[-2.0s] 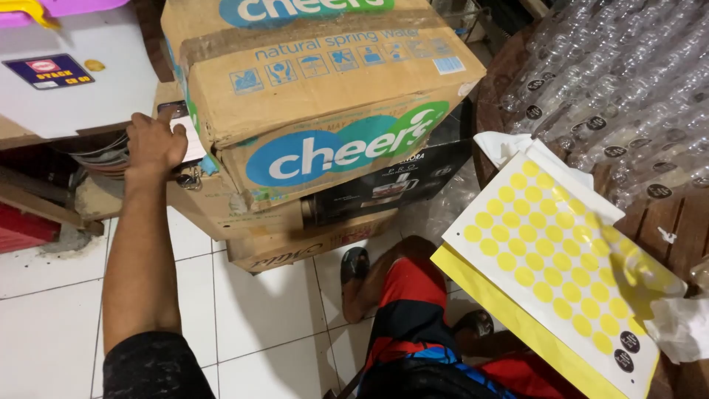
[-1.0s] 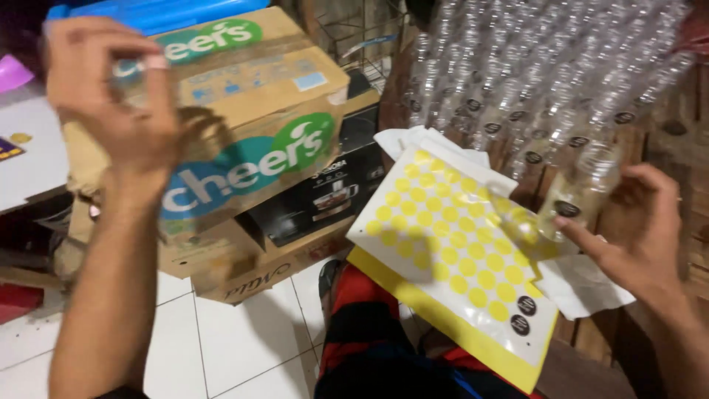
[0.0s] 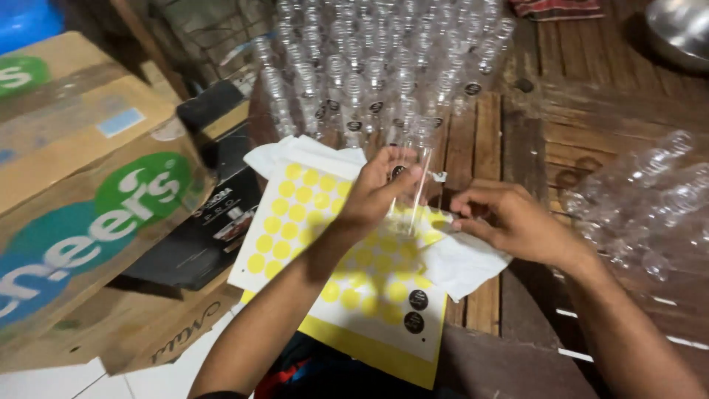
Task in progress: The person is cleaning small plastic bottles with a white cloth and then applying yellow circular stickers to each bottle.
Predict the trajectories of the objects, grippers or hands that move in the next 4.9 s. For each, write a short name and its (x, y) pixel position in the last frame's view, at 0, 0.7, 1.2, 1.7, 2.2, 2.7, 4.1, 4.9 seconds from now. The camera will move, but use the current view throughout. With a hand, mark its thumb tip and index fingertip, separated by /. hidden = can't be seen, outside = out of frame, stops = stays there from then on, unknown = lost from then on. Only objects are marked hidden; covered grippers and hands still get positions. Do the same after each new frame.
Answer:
clear plastic bottle with black round label: (408, 183) (427, 152) (389, 121) (425, 162) (412, 187) (430, 179) (426, 189) (392, 193)
white wiping cloth: (463, 260) (463, 260) (463, 260) (445, 259) (456, 208) (413, 215) (438, 231) (423, 202)
left hand: (415, 168)/(415, 154) (405, 137)/(429, 135) (382, 114)/(377, 110) (414, 156)/(430, 148) (404, 168)/(425, 164) (401, 161)/(429, 162) (426, 191)/(421, 161) (431, 180)/(379, 152)
right hand: (455, 231)/(457, 220) (386, 285)/(383, 241) (417, 315)/(412, 283) (461, 226)/(458, 219) (485, 204)/(471, 191) (436, 270)/(417, 258) (432, 267)/(423, 214) (439, 220)/(421, 179)

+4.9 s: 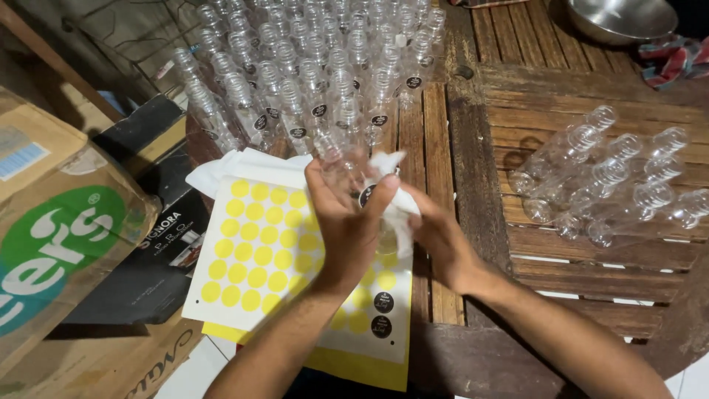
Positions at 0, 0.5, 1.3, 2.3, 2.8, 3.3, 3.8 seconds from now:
clear plastic bottle with black round label: (360, 194) (369, 186) (402, 255) (417, 280) (411, 283) (416, 285) (420, 252)
white wiping cloth: (397, 199) (391, 237) (415, 265) (444, 194) (434, 226) (439, 218) (441, 213)
left hand: (398, 179)/(345, 151) (355, 166)/(368, 151) (407, 227)/(427, 194) (426, 238)/(451, 242) (427, 240)/(444, 261) (417, 272)/(438, 276) (426, 283)/(407, 241)
right hand: (412, 218)/(391, 177) (405, 266)/(399, 254) (428, 253)/(399, 239) (471, 181)/(466, 181) (438, 218)/(437, 242) (453, 206)/(442, 229) (462, 178)/(445, 208)

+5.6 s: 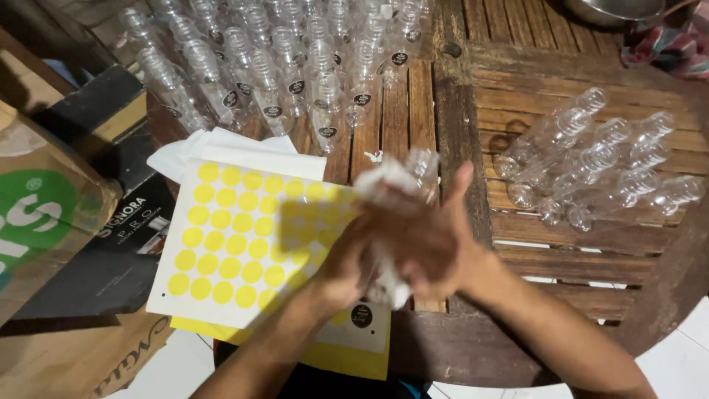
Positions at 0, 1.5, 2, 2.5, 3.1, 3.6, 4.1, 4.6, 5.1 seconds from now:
clear plastic bottle with black round label: (401, 216) (387, 200) (380, 209) (382, 241) (383, 205) (381, 260) (358, 205) (377, 216) (374, 249)
white wiping cloth: (385, 227) (361, 234) (363, 238) (392, 184) (355, 243) (419, 222) (457, 186) (367, 241) (383, 237)
left hand: (380, 232)/(396, 233) (378, 205)/(390, 220) (376, 220)/(389, 234) (383, 224)/(394, 206) (351, 212)/(382, 226) (384, 221)/(404, 225) (337, 247)/(313, 195) (371, 204)/(387, 207) (369, 223)/(387, 204)
right hand: (408, 266)/(366, 221) (382, 279)/(383, 209) (386, 240)/(343, 248) (395, 224)/(429, 147) (382, 275)/(384, 211) (430, 183)/(401, 200) (454, 154)/(445, 169) (381, 255)/(346, 237) (371, 268)/(346, 254)

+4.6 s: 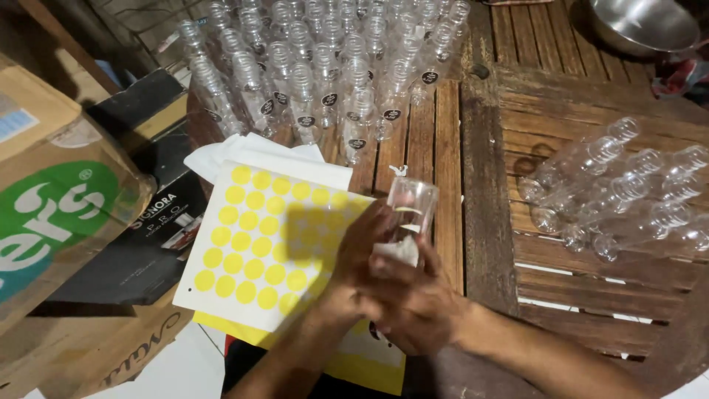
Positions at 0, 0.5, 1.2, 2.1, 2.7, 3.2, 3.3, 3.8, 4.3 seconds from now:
clear plastic bottle with black round label: (401, 231) (397, 263) (395, 276) (379, 257) (395, 278) (377, 256) (376, 258) (372, 258) (390, 308)
white wiping cloth: (397, 255) (409, 252) (432, 300) (440, 247) (416, 226) (399, 214) (403, 222) (399, 215) (408, 297)
left hand: (397, 219)/(411, 223) (394, 237)/(411, 220) (416, 279)/(422, 241) (358, 239)/(388, 212) (393, 256)/(409, 230) (383, 251)/(379, 209) (386, 258)/(381, 213) (378, 247)/(373, 217) (406, 280)/(417, 255)
right hand: (409, 269)/(376, 250) (395, 281)/(370, 266) (443, 249)/(380, 213) (468, 194)/(432, 198) (465, 257)/(425, 233) (460, 271)/(422, 233) (455, 267)/(418, 231) (441, 302)/(397, 261) (425, 304)/(417, 293)

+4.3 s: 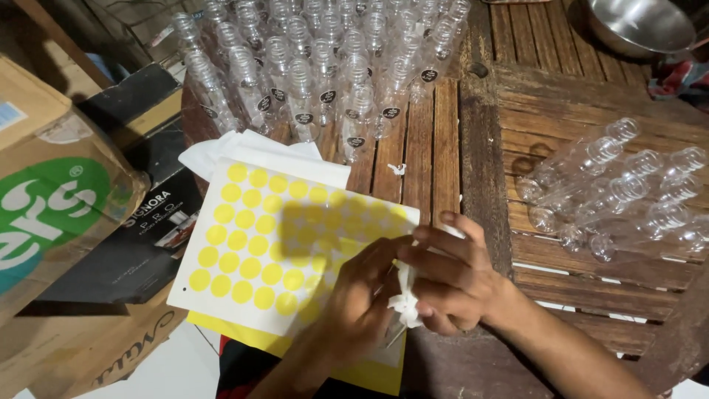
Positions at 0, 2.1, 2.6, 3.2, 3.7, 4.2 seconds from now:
clear plastic bottle with black round label: (390, 305) (394, 302) (402, 297) (383, 287) (389, 242) (402, 287)
white wiping cloth: (408, 294) (400, 291) (439, 238) (418, 238) (393, 325) (440, 224)
left hand: (406, 277)/(417, 252) (388, 240)/(407, 238) (400, 259)/(428, 255) (367, 248)/(397, 239) (366, 223)/(405, 234) (386, 243)/(426, 253)
right hand: (425, 300)/(417, 290) (412, 253)/(398, 244) (460, 234)/(408, 217) (438, 231)/(391, 202) (404, 307)/(364, 276) (452, 213)/(408, 201)

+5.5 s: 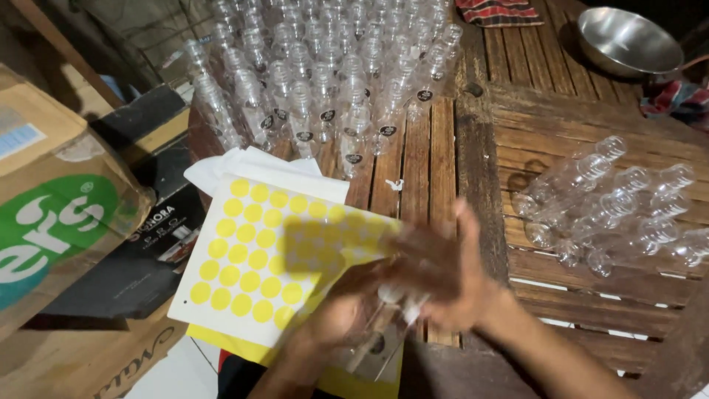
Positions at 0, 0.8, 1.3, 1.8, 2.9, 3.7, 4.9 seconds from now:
clear plastic bottle with black round label: (379, 327) (402, 311) (409, 296) (393, 301) (374, 279) (329, 332) (326, 294)
white wiping cloth: (408, 301) (423, 255) (415, 256) (435, 244) (377, 271) (362, 345) (405, 291)
left hand: (379, 272)/(408, 270) (402, 312)/(418, 298) (428, 307)/(414, 283) (372, 271)/(420, 280) (375, 280)/(383, 253) (334, 314)/(360, 305) (357, 313)/(346, 264)
right hand: (399, 314)/(386, 268) (435, 242)/(420, 258) (435, 241)/(414, 255) (434, 270)/(420, 222) (352, 330)/(325, 322) (369, 348)/(368, 334) (411, 303)/(416, 279)

